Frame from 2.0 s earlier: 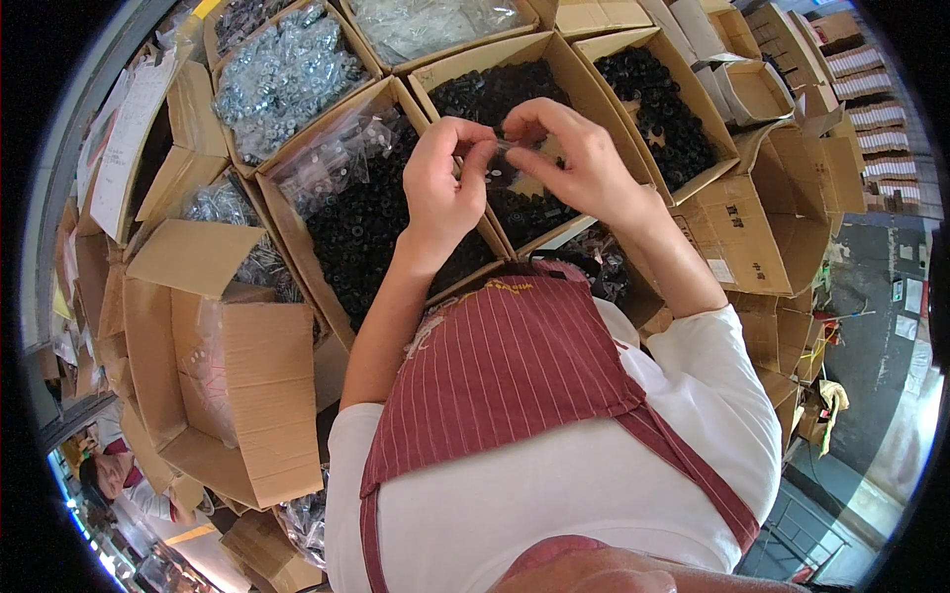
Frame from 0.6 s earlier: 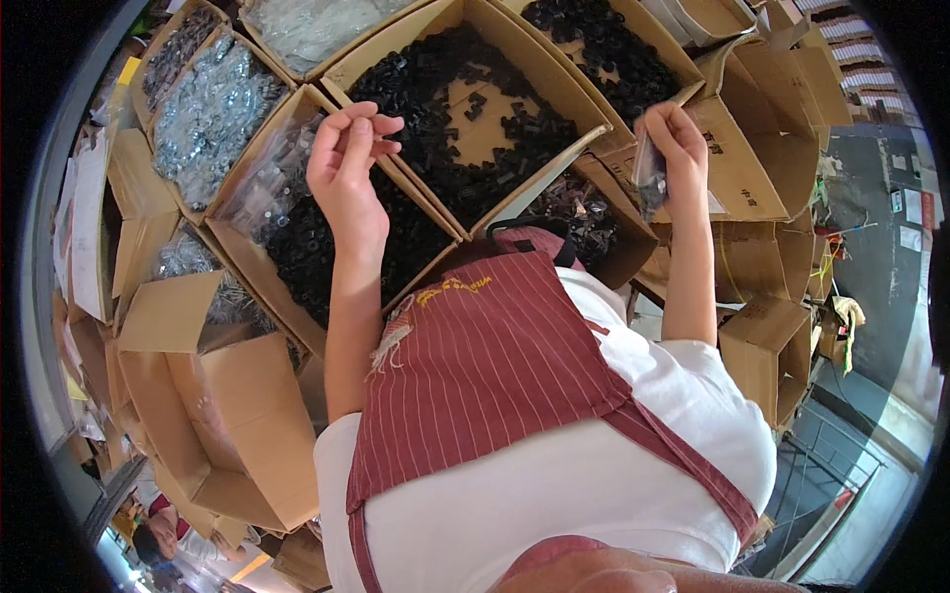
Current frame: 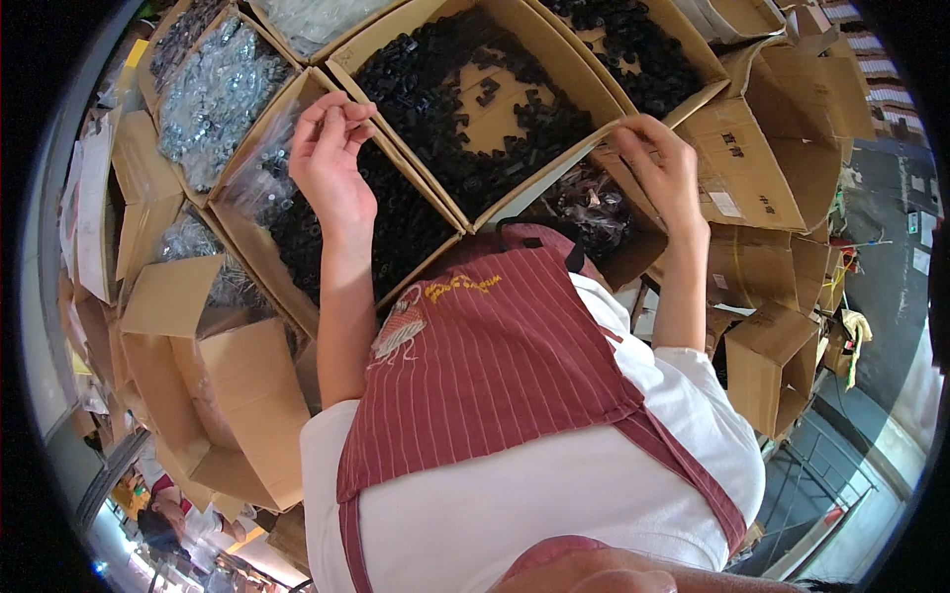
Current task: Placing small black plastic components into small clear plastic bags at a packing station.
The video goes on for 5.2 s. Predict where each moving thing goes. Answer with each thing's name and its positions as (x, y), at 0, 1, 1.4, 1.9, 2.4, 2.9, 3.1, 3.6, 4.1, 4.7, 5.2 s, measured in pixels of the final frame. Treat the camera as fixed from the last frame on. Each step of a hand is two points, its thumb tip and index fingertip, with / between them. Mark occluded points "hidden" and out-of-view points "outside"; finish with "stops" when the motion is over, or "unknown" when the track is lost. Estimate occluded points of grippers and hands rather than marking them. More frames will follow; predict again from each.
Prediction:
small clear zip bag of parts: hidden hidden hidden hidden hidden hidden hidden (287, 150) (288, 145) (407, 174) (441, 141)
right hand: (621, 137)/(617, 125) (617, 39)/(604, 36) (667, 68)/(661, 57) (469, 141)/(450, 122) (461, 142)/(462, 129) (458, 122)/(459, 104) (564, 16)/(565, 3) (608, 69)/(609, 46) (605, 74)/(598, 58) (466, 163)/(419, 160) (482, 194)/(459, 193)

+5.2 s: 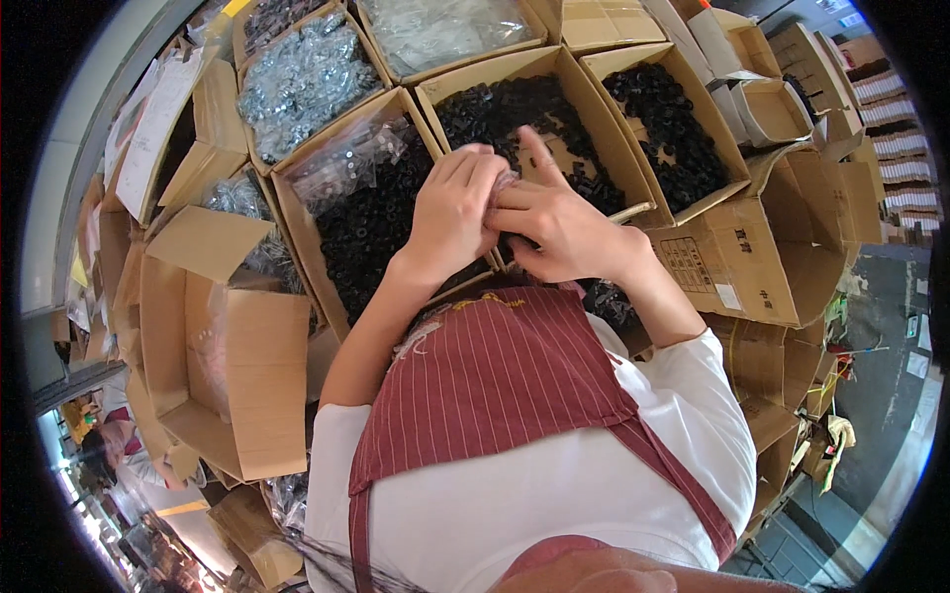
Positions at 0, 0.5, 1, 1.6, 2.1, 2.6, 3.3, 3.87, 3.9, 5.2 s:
small clear zip bag of parts: (502, 185) (465, 138) (462, 136) (454, 141) (450, 144) (447, 145) (458, 149) (487, 185) (488, 184) (506, 179)
handful of small black plastic clips: hidden hidden hidden (550, 165) (556, 143) (549, 150) (535, 147) (516, 155) (516, 155) (525, 152)
left hand: (489, 203)/(504, 168) (495, 141)/(480, 139) (495, 134)/(479, 132) (487, 135)/(471, 132) (480, 136)/(472, 126) (477, 134)/(468, 115) (486, 140)/(477, 117) (515, 177)/(512, 143) (515, 177)/(512, 143) (530, 175)/(524, 140)
right hand: (524, 238)/(505, 232) (520, 121)/(520, 98) (487, 181)/(494, 155) (545, 141)/(529, 157) (580, 110)/(531, 116) (568, 130)/(530, 118) (562, 120)/(520, 121) (550, 168)/(506, 129) (552, 173)/(505, 130) (529, 151)/(499, 137)

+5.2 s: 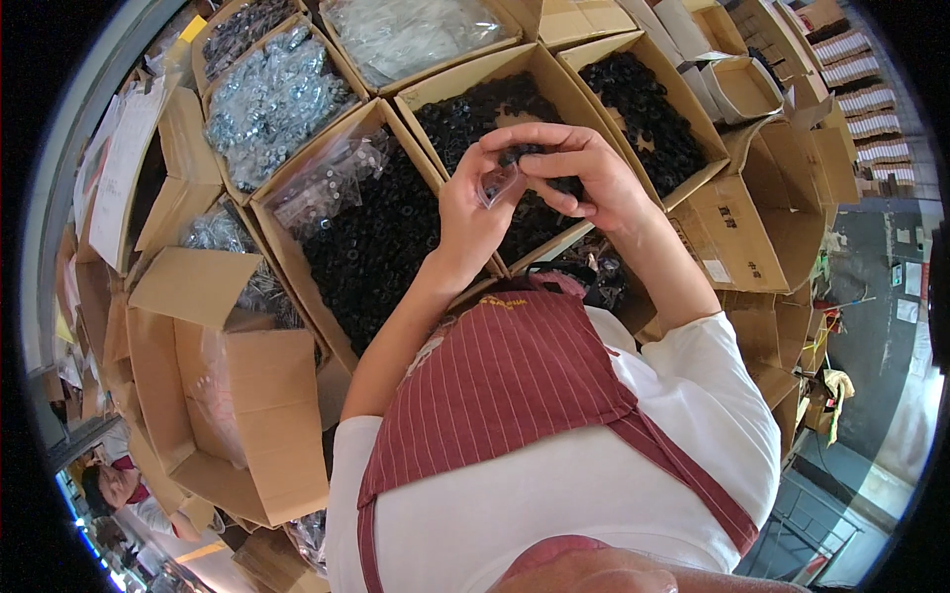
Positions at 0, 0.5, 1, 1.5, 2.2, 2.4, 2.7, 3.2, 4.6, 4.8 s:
small clear zip bag of parts: (499, 184) (501, 181) (502, 179) (484, 172) (501, 182) (495, 183) (498, 185) (499, 180) (499, 194) (503, 197)
handful of small black plastic clips: (522, 157) (535, 153) (543, 157) (548, 160) (543, 156) (528, 158) (501, 170) hidden hidden hidden
left hand: (523, 178)/(513, 142) (525, 180)/(516, 142) (528, 177)/(516, 147) (511, 166)/(502, 143) (523, 176)/(519, 149) (520, 181)/(515, 143) (520, 177)/(508, 149) (525, 175)/(521, 155) (530, 193)/(523, 159) (539, 195)/(531, 162)
right hand: (527, 156)/(494, 143) (530, 165)/(496, 138) (524, 165)/(503, 146) (562, 140)/(530, 135) (549, 123)/(500, 123) (537, 146)/(486, 131) (531, 163)/(481, 138) (523, 129)/(522, 140) (504, 176)/(474, 165) (502, 171)/(472, 170)

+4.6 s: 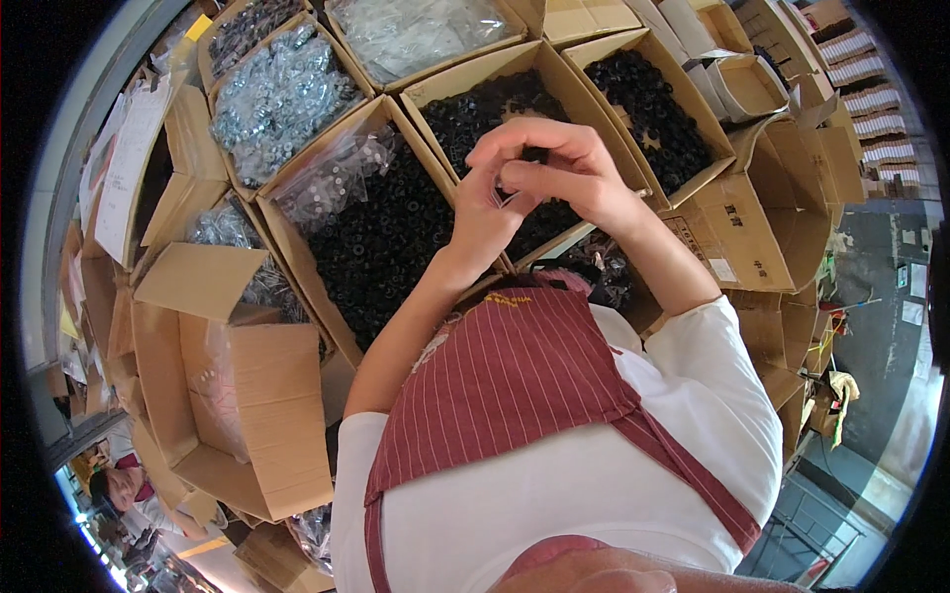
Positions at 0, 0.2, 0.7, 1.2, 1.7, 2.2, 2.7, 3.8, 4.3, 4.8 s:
small clear zip bag of parts: (505, 190) (509, 193) (504, 175) (502, 174) (492, 169) (496, 168) (498, 169) (501, 172) (507, 180) (509, 185)
handful of black plastic rings: hidden hidden hidden hidden hidden hidden hidden (664, 122) (549, 138) (531, 156)
left hand: (536, 189)/(529, 156) (545, 191)/(537, 158) (534, 177)/(528, 151) (531, 176)/(525, 151) (521, 168)/(514, 145) (522, 163)/(516, 143) (527, 166)/(518, 145) (526, 170)/(522, 149) (532, 177)/(528, 152) (533, 187)/(533, 152)
right hand: (510, 170)/(479, 160) (507, 166)/(478, 165) (590, 101)/(587, 88) (552, 175)/(539, 157) (566, 168)/(560, 155) (626, 135)/(648, 111) (627, 137)/(626, 125) (677, 101)/(659, 98) (548, 136)/(523, 141) (531, 163)/(513, 164)

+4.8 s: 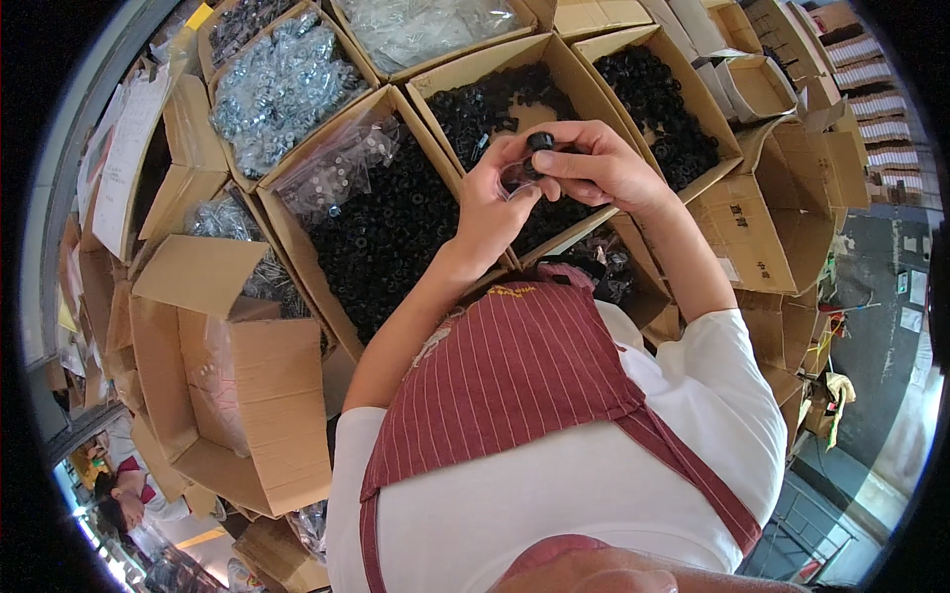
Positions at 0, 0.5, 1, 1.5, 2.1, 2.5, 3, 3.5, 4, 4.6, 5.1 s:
small clear zip bag of parts: (517, 179) (514, 171) (502, 171) (505, 169) (513, 177) (515, 174) (514, 176) (522, 174) (525, 181) (545, 166) (546, 172)
handful of black plastic rings: (540, 151) (596, 151) (564, 177) (585, 156) (549, 157) (587, 150) (559, 129) (578, 138) hidden hidden hidden
left hand: (541, 182)/(541, 147) (542, 175)/(536, 148) (531, 161)/(520, 138) (534, 164)/(525, 143) (542, 180)/(539, 152) (543, 175)/(538, 148) (541, 173)/(533, 154) (549, 177)/(541, 149) (555, 180)/(552, 146) (532, 138)/(529, 131) (538, 141)/(529, 137)
right hand: (541, 159)/(522, 159) (559, 131)/(535, 137) (560, 148)/(535, 146) (573, 121)/(543, 132) (526, 173)/(519, 148) (547, 167)/(523, 141) (582, 93)/(544, 96) (578, 159)/(555, 134) (557, 178)/(551, 166) (572, 140)/(570, 134) (560, 136)/(559, 130)

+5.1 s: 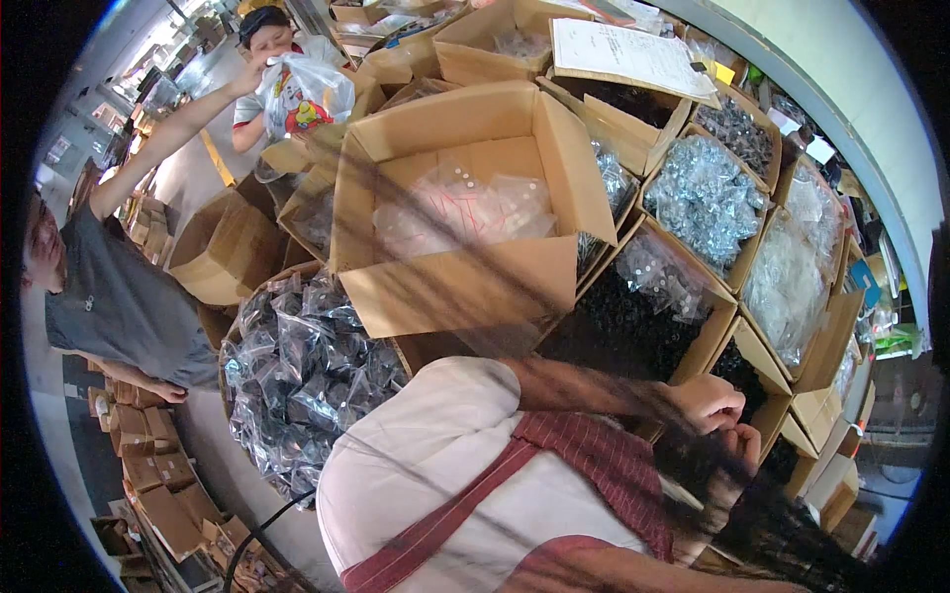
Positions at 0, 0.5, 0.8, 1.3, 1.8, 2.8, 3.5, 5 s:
small clear zip bag of parts: (709, 439) (705, 441) (708, 439) (728, 433) (745, 395) (742, 393) (745, 401) (746, 409)
left hand: (728, 423)/(729, 417) (727, 418)/(728, 410) (729, 419)/(729, 413) (744, 413)/(739, 407) (732, 417)/(724, 408) (729, 414)/(730, 390) (729, 418)/(731, 395) (732, 418)/(741, 379)
right hand: (732, 435)/(735, 432) (730, 449)/(731, 452) (729, 457)/(731, 455) (740, 458)/(755, 438) (734, 424)/(741, 408) (726, 437)/(738, 415) (753, 444)/(735, 424) (750, 424)/(733, 416)

